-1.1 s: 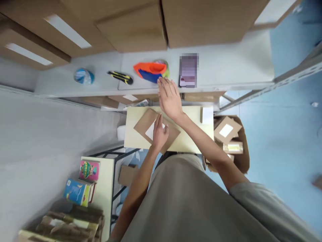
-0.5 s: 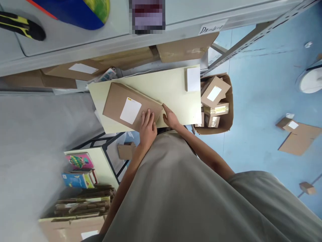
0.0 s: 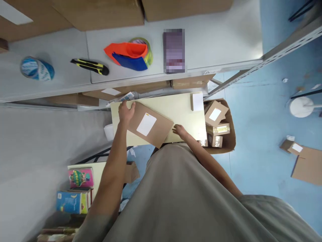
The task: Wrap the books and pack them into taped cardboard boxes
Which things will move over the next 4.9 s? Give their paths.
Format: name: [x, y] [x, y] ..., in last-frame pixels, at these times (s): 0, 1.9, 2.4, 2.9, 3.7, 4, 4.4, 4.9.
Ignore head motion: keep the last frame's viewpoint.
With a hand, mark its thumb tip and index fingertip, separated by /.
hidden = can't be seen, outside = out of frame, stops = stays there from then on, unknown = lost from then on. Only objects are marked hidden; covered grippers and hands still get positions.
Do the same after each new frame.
flat cardboard box with white label: [149, 124] [161, 113] stops
left hand: [135, 104]/[131, 103] [151, 132]/[146, 126] [139, 130]/[136, 123] [183, 132]/[188, 121] [185, 128]/[189, 119] [194, 124]/[194, 112] [197, 107]/[196, 98] [197, 105]/[194, 98]

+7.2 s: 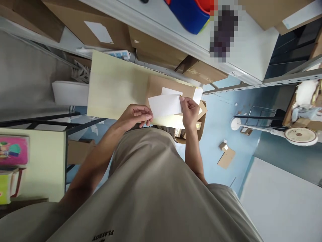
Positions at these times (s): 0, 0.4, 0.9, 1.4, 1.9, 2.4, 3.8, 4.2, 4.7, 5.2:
white shipping label: [165, 106] [145, 109] [138, 113] [138, 112] [136, 108] [127, 105] [152, 108] [159, 109] [167, 106] [169, 98]
left hand: [152, 117]/[151, 120] [127, 125]/[127, 128] [124, 128]/[124, 129] [122, 124]/[122, 125] [123, 120]/[121, 121] [125, 119]/[125, 119] [82, 72]/[83, 69] [138, 115]/[139, 116] [139, 114]/[139, 114] [103, 64]/[101, 62]
right hand: [182, 97]/[178, 101] [161, 100]/[161, 103] [150, 104]/[153, 109] [149, 103]/[151, 108] [148, 100]/[150, 104] [120, 119]/[124, 119] [160, 113]/[161, 117] [164, 112]/[165, 116] [172, 109]/[172, 113] [178, 101]/[177, 104]

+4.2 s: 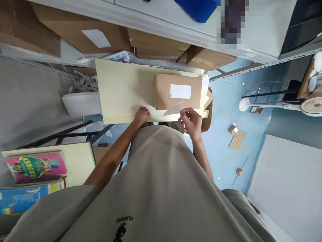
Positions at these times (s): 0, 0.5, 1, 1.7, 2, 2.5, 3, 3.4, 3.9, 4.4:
white shipping label: [174, 109] [182, 105] [185, 96] [193, 91] [191, 96] [189, 98] [173, 113] [179, 104] [182, 91] [180, 91]
left hand: [149, 115]/[150, 115] [150, 114]/[150, 114] [117, 76]/[113, 74] [185, 99]/[178, 100] [185, 102]/[176, 103] [187, 105]/[179, 105] [175, 107]/[169, 108] [175, 103]/[169, 104] [171, 92]/[169, 94] [169, 92]/[169, 95]
right hand: [181, 111]/[181, 115] [189, 107]/[188, 110] [193, 98]/[192, 101] [191, 106]/[187, 104] [208, 95]/[202, 97] [201, 97]/[196, 100] [183, 125]/[179, 127] [193, 116]/[189, 118] [195, 92]/[191, 96] [192, 91]/[190, 96]

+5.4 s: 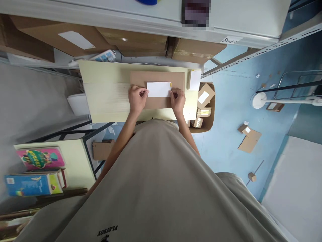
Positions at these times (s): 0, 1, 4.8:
flat cardboard box with white label: [158, 90] [158, 90] [209, 141]
white shipping label: [159, 89] [159, 89] [219, 137]
left hand: [148, 91]/[147, 94] [147, 92]/[147, 93] [213, 156]/[208, 151]
right hand: [171, 89]/[170, 94] [166, 92]/[164, 93] [236, 155]/[233, 153]

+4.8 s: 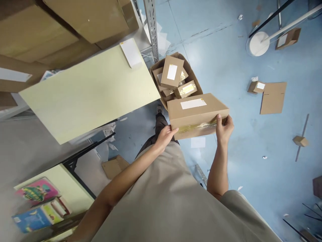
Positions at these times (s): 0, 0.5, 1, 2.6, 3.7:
flat cardboard box with white label: [197, 116] [197, 136] [192, 120] stops
white shipping label: [193, 104] [194, 129] [189, 121] hidden hidden
small cardboard box with white label: [172, 72] [172, 72] [172, 72] [167, 68] [154, 66]
left hand: [180, 129]/[179, 126] [195, 148]/[194, 145] [187, 139]/[183, 138] [162, 74]/[158, 68] [59, 123]/[68, 122]
right hand: [219, 116]/[219, 116] [212, 131]/[213, 133] [197, 122]/[200, 119] unknown

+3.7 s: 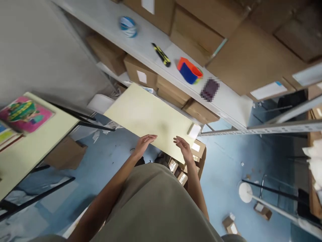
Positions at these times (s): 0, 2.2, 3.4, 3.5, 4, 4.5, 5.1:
pink children's book: [26, 113] [54, 111] [142, 103] [143, 103] [142, 104] [136, 102] [140, 102]
left hand: [155, 138]/[155, 140] [37, 115]/[47, 118] [130, 101]/[132, 105] [133, 104]/[135, 107] [128, 97]/[133, 98] [124, 100]/[129, 101] [128, 100]/[128, 95]
right hand: [177, 141]/[175, 137] [59, 113]/[63, 114] [147, 104]/[151, 105] [138, 103]/[145, 102] [144, 102]/[144, 104] [143, 102]/[150, 102] [145, 102]/[144, 105]

